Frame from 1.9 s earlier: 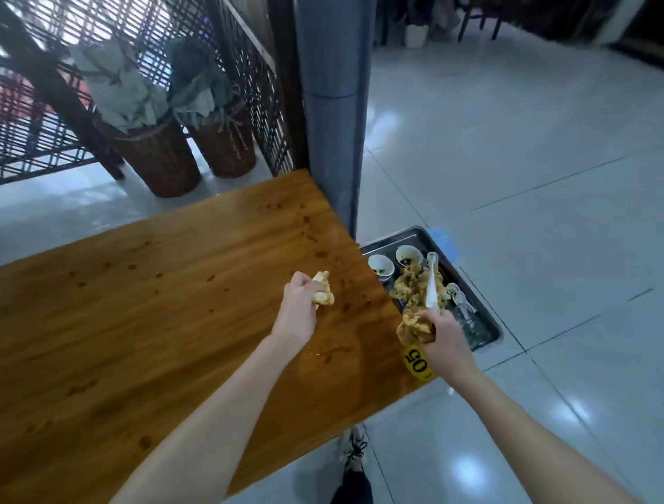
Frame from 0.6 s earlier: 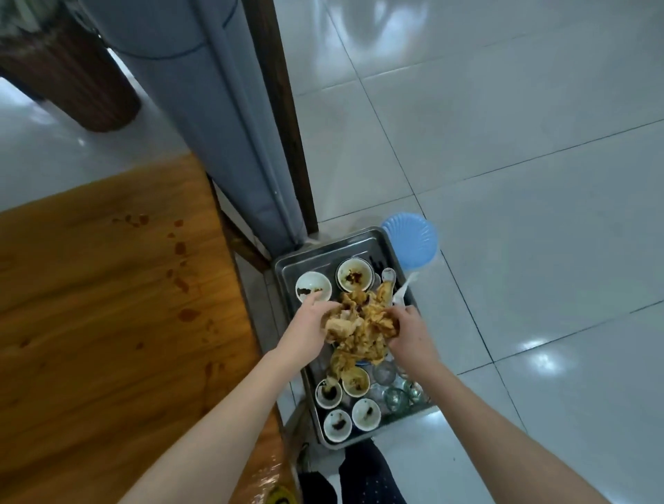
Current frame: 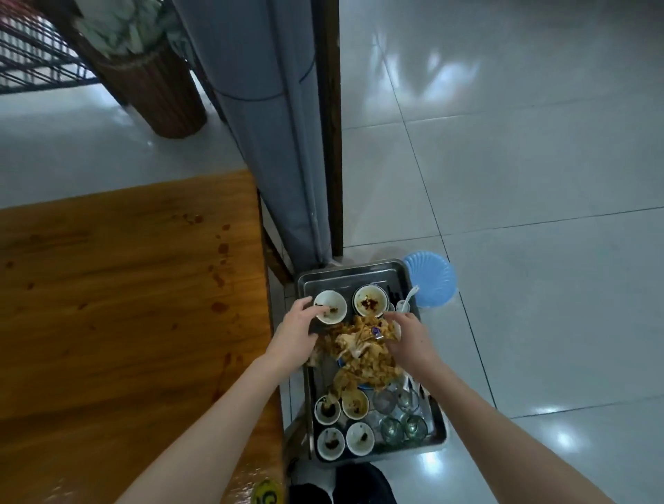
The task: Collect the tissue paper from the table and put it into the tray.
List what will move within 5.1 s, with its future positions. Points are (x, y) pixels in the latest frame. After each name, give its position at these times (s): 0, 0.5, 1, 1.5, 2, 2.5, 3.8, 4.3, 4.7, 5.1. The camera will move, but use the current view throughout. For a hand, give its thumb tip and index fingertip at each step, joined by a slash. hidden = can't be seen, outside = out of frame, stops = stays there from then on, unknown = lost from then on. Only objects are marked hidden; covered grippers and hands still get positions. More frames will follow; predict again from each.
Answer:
left hand: (312, 332)/(327, 302) (235, 354)/(240, 317) (55, 462)/(55, 419) outside outside outside outside outside outside outside
right hand: (386, 340)/(382, 313) (325, 338)/(319, 306) (173, 416)/(166, 380) outside outside outside outside outside outside outside

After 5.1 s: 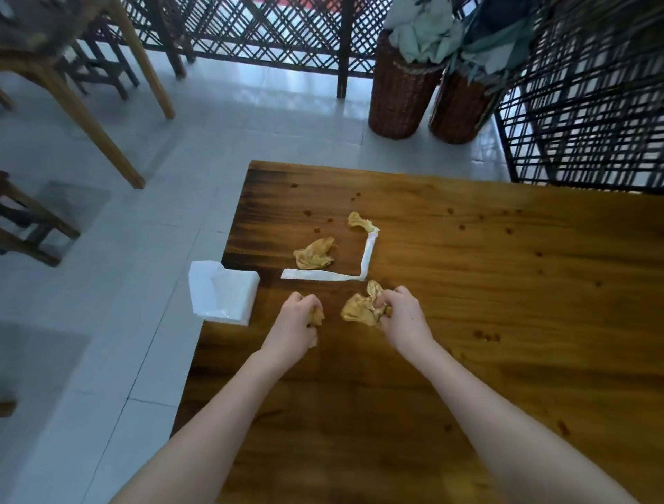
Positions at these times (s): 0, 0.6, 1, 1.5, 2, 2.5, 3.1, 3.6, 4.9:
crumpled brown tissue: (316, 316) (475, 356) (631, 426) outside outside outside outside outside hidden
large bunch of brown tissues: (364, 307) (521, 352) (663, 416) outside outside outside outside stops
left hand: (315, 327)/(326, 312) (461, 361)/(486, 352) (600, 421)/(633, 421) outside outside outside outside outside outside
right hand: (383, 316)/(373, 309) (564, 381)/(560, 368) outside outside outside outside outside outside outside

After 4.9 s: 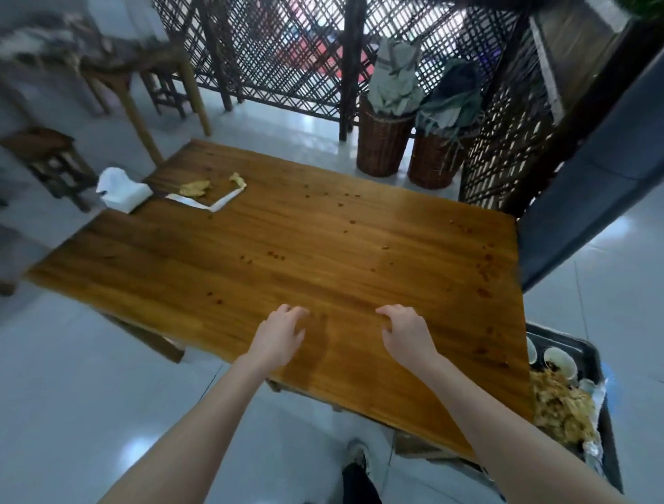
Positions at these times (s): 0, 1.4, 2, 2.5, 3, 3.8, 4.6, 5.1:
crumpled brown tissue: (194, 188) (194, 188) (194, 188) (195, 187) (200, 191) (272, 218) (397, 328) (487, 350)
small brown tissue scrap: (238, 180) (238, 180) (238, 180) (234, 178) (242, 194) (331, 234) (485, 392) (597, 436)
long white paper wrapper: (212, 209) (212, 209) (212, 209) (212, 209) (216, 201) (298, 234) (440, 377) (536, 410)
left hand: (304, 325)/(308, 305) (180, 204)/(184, 191) (175, 196)/(180, 185) (189, 191)/(192, 177) (194, 190)/(196, 187) (263, 218)/(270, 213) (389, 321)/(398, 317) (479, 342)/(486, 338)
right hand: (384, 323)/(377, 307) (263, 218)/(264, 206) (231, 195)/(236, 181) (225, 200)/(235, 180) (240, 200)/(238, 197) (322, 242)/(324, 237) (471, 401)/(472, 395) (576, 443)/(578, 438)

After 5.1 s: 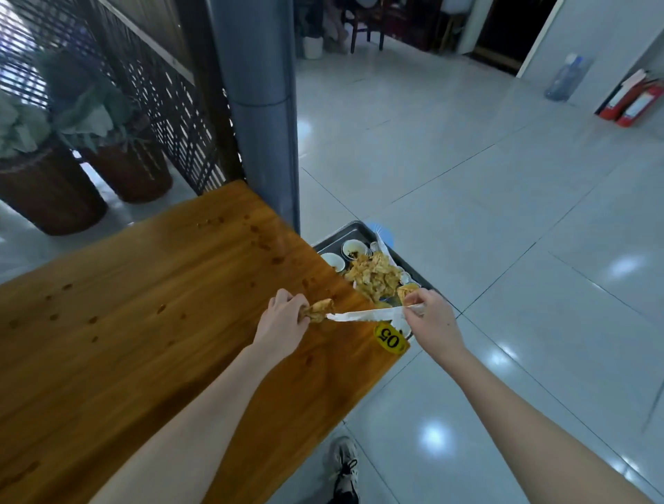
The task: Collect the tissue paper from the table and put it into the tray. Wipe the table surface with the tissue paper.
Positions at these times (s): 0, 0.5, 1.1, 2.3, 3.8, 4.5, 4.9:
crumpled brown tissue: (319, 310) (368, 251) (374, 239) (375, 249) hidden hidden hidden
small brown tissue scrap: (409, 293) (444, 240) (409, 248) hidden hidden hidden hidden
long white paper wrapper: (376, 315) (426, 260) (397, 272) (407, 266) hidden hidden hidden
left hand: (309, 310)/(310, 302) (363, 253)/(364, 245) (368, 242)/(363, 238) (331, 256)/(321, 246) outside unknown
right hand: (406, 309)/(404, 305) (441, 254)/(441, 252) (410, 256)/(405, 252) (373, 236)/(362, 230) outside outside unknown

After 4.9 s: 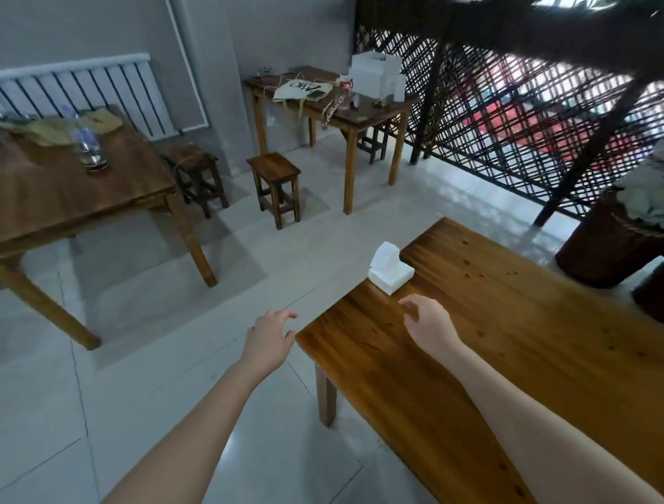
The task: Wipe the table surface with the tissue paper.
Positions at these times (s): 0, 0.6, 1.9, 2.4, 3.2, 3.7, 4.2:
white tissue sheet: (385, 257) (385, 257) (394, 243) (391, 253) (400, 244) (411, 246) (411, 236)
left hand: (292, 327)/(295, 312) (298, 287)/(304, 278) (333, 253)/(339, 249) (358, 276)/(369, 269) (367, 278)/(378, 278) (366, 284)/(375, 284) (365, 275)/(373, 266)
right hand: (406, 312)/(399, 301) (395, 283)/(393, 273) (401, 241)/(400, 244) (396, 252)/(397, 252) (401, 246)/(402, 243) (407, 245)/(411, 245) (411, 236)/(413, 238)

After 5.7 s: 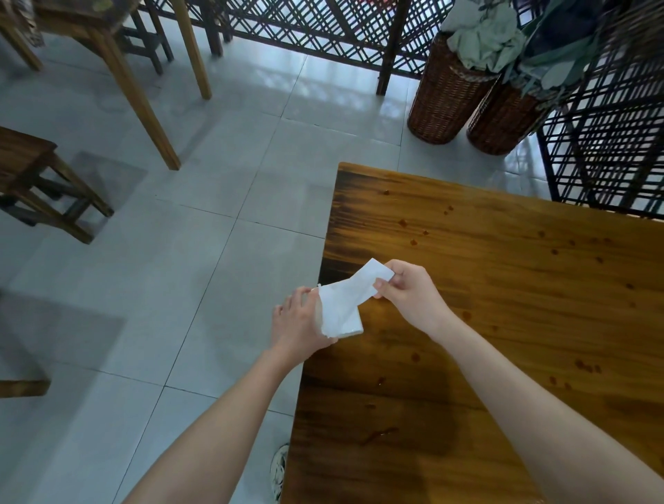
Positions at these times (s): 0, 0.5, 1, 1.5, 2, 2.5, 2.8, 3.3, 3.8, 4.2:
white tissue sheet: (366, 281) (397, 299) (400, 372) (403, 435) (388, 449) (380, 450) (369, 446) (370, 410) (358, 417) (341, 437)
left hand: (338, 343)/(316, 294) (347, 338)/(322, 289) (330, 387)/(310, 324) (320, 429)/(307, 371) (322, 449)/(317, 392) (318, 437)/(319, 397) (320, 432)/(322, 398) (322, 424)/(324, 384) (306, 405)/(314, 365) (313, 409)/(310, 366)
right hand: (373, 277)/(371, 279) (413, 279)/(414, 277) (408, 345)/(416, 333) (427, 413)/(427, 405) (393, 450)/(392, 427) (391, 464)/(381, 444) (382, 450)/(382, 463) (382, 412)/(378, 406) (364, 426)/(362, 421) (357, 460)/(347, 442)

